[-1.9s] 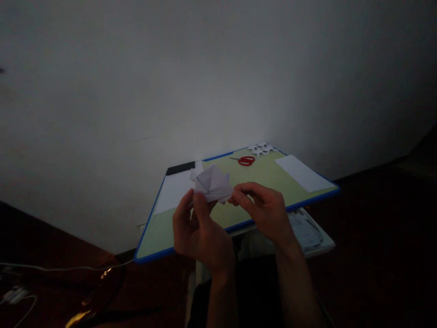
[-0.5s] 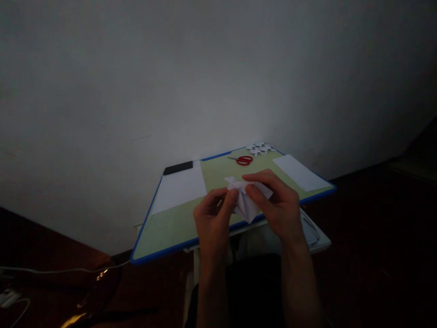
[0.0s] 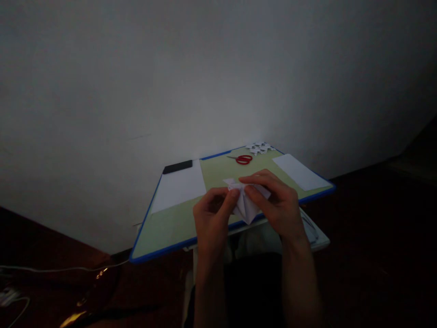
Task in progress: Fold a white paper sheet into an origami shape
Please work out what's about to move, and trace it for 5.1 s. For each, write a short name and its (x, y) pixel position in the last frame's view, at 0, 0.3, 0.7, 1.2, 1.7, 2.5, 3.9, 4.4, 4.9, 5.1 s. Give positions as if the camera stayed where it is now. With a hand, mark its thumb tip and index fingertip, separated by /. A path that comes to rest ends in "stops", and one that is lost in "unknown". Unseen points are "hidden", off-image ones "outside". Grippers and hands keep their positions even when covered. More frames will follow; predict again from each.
white folded origami paper: (247, 200) (245, 202) (246, 202) (251, 191) (253, 201) (247, 203) (245, 203) (245, 202) (238, 195) (235, 197)
left hand: (239, 190)/(235, 195) (237, 188)/(235, 195) (241, 190)/(235, 194) (254, 195)/(251, 194) (252, 205)/(249, 205) (244, 198)/(243, 200) (240, 197)/(235, 197) (240, 199)/(231, 192) (243, 202)/(240, 200) (236, 202)/(236, 199)
right hand: (246, 188)/(239, 183) (246, 188)/(239, 185) (244, 189)/(243, 186) (254, 178)/(258, 177) (257, 189)/(251, 178) (247, 199)/(245, 184) (247, 198)/(244, 191) (251, 198)/(244, 192) (249, 202)/(238, 200) (247, 204)/(236, 202)

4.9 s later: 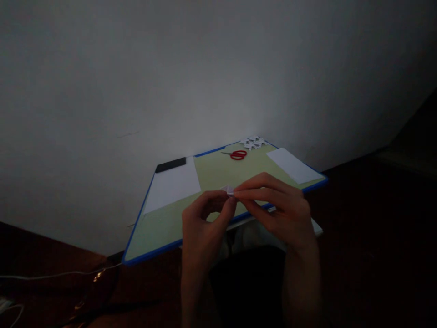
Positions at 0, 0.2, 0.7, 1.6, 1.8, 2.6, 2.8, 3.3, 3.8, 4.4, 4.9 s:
white folded origami paper: (231, 192) (228, 195) (233, 198) (229, 196) (233, 196) (236, 199) (237, 200) (247, 182) (243, 183) (241, 186) (236, 190)
left hand: (236, 199)/(233, 198) (229, 199)/(229, 196) (227, 198)/(229, 196) (219, 194)/(224, 198) (219, 193)/(227, 193) (228, 192)/(225, 189) (231, 193)/(228, 191) (241, 195)/(240, 200) (232, 191)/(232, 192) (231, 192)/(230, 197) (227, 190)/(228, 198)
right hand: (242, 200)/(230, 198) (239, 202)/(228, 201) (240, 195)/(238, 193) (235, 199)/(230, 198) (240, 190)/(237, 190) (241, 188)/(238, 184) (238, 190)/(240, 184) (255, 169)/(260, 167) (250, 170)/(257, 166) (247, 176)/(252, 174) (243, 180)/(247, 177)

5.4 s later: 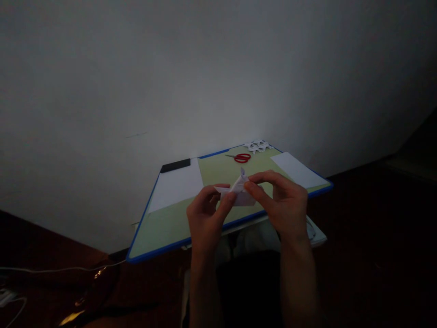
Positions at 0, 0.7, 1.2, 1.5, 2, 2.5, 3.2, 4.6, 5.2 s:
white folded origami paper: (240, 191) (237, 198) (233, 202) (233, 204) (232, 206) (240, 186) (229, 191) (229, 197) (225, 179)
left hand: (235, 193)/(229, 190) (234, 196)/(229, 192) (230, 196)/(228, 201) (231, 196)/(228, 199) (229, 195)/(225, 200) (232, 192)/(228, 194) (222, 188)/(218, 186) (216, 188)/(217, 192) (235, 190)/(229, 189)
right hand: (246, 183)/(248, 183) (240, 191)/(242, 191) (235, 195)/(236, 196) (235, 198)/(236, 200) (235, 197)/(235, 200) (250, 176)/(253, 175) (238, 187)/(243, 162) (238, 193)/(240, 188) (238, 182)/(242, 181)

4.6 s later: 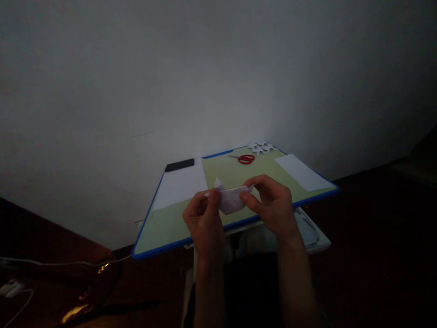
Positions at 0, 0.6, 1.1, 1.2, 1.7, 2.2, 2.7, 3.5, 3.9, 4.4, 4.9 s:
white folded origami paper: (231, 198) (227, 180) (232, 177) (232, 177) (233, 184) (235, 195) (234, 206) (232, 201) (232, 201) (232, 198) (235, 191)
left hand: (217, 189)/(219, 193) (236, 191)/(231, 190) (233, 191)/(229, 192) (233, 190)/(223, 183) (226, 190)/(228, 188) (228, 194)/(232, 194) (230, 192)/(235, 195) (225, 189)/(230, 191) (225, 189)/(228, 191) (228, 192)/(229, 186) (234, 195)/(229, 185)
right hand: (240, 194)/(242, 190) (240, 183)/(244, 182) (241, 182)/(245, 188) (242, 183)/(250, 179) (241, 197)/(235, 176) (239, 207)/(238, 198) (234, 212)/(239, 213) (230, 220)/(234, 218) (227, 215)/(232, 215) (229, 211)/(235, 206) (233, 204)/(236, 201)

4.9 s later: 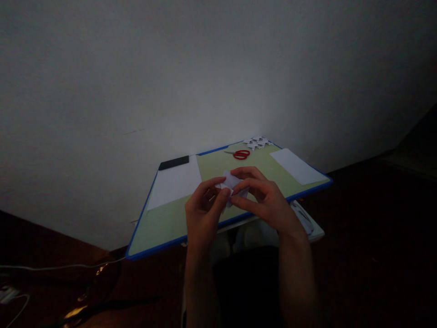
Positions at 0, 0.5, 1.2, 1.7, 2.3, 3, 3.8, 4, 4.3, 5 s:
white folded origami paper: (231, 186) (231, 185) (230, 178) (230, 179) (235, 179) (238, 175) (233, 186) (228, 185) (237, 188) (233, 186)
left hand: (230, 190)/(225, 181) (230, 189)/(226, 180) (233, 189)/(224, 180) (230, 188)/(221, 179) (231, 192)/(223, 185) (239, 191)/(228, 178) (236, 187)/(234, 192) (233, 188)/(232, 191) (239, 192)/(239, 197) (235, 189)/(235, 191)
right hand: (230, 200)/(232, 197) (231, 197)/(233, 197) (233, 190)/(234, 188) (234, 190)/(234, 187) (235, 193)/(241, 163) (232, 184)/(243, 154) (236, 180)/(230, 177) (234, 185)/(225, 178) (242, 175)/(241, 182) (239, 185)/(230, 176)

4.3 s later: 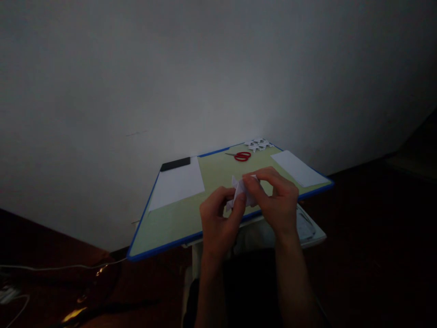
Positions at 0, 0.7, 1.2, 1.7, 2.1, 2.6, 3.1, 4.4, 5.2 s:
white folded origami paper: (241, 190) (237, 188) (240, 186) (241, 187) (239, 189) (240, 189) (239, 186) (229, 189) (227, 188)
left hand: (244, 195)/(243, 200) (239, 192)/(239, 194) (240, 193)/(242, 189) (248, 197)/(245, 188) (239, 190)/(241, 195) (240, 192)/(244, 194) (246, 193)/(245, 193) (225, 186)/(227, 189) (225, 184)/(224, 187)
right hand: (246, 178)/(245, 185) (243, 188)/(235, 179) (242, 188)/(237, 176) (243, 182)/(239, 175) (244, 186)/(236, 179) (244, 190)/(241, 179) (243, 182)/(241, 177) (247, 192)/(245, 194) (244, 194)/(236, 190)

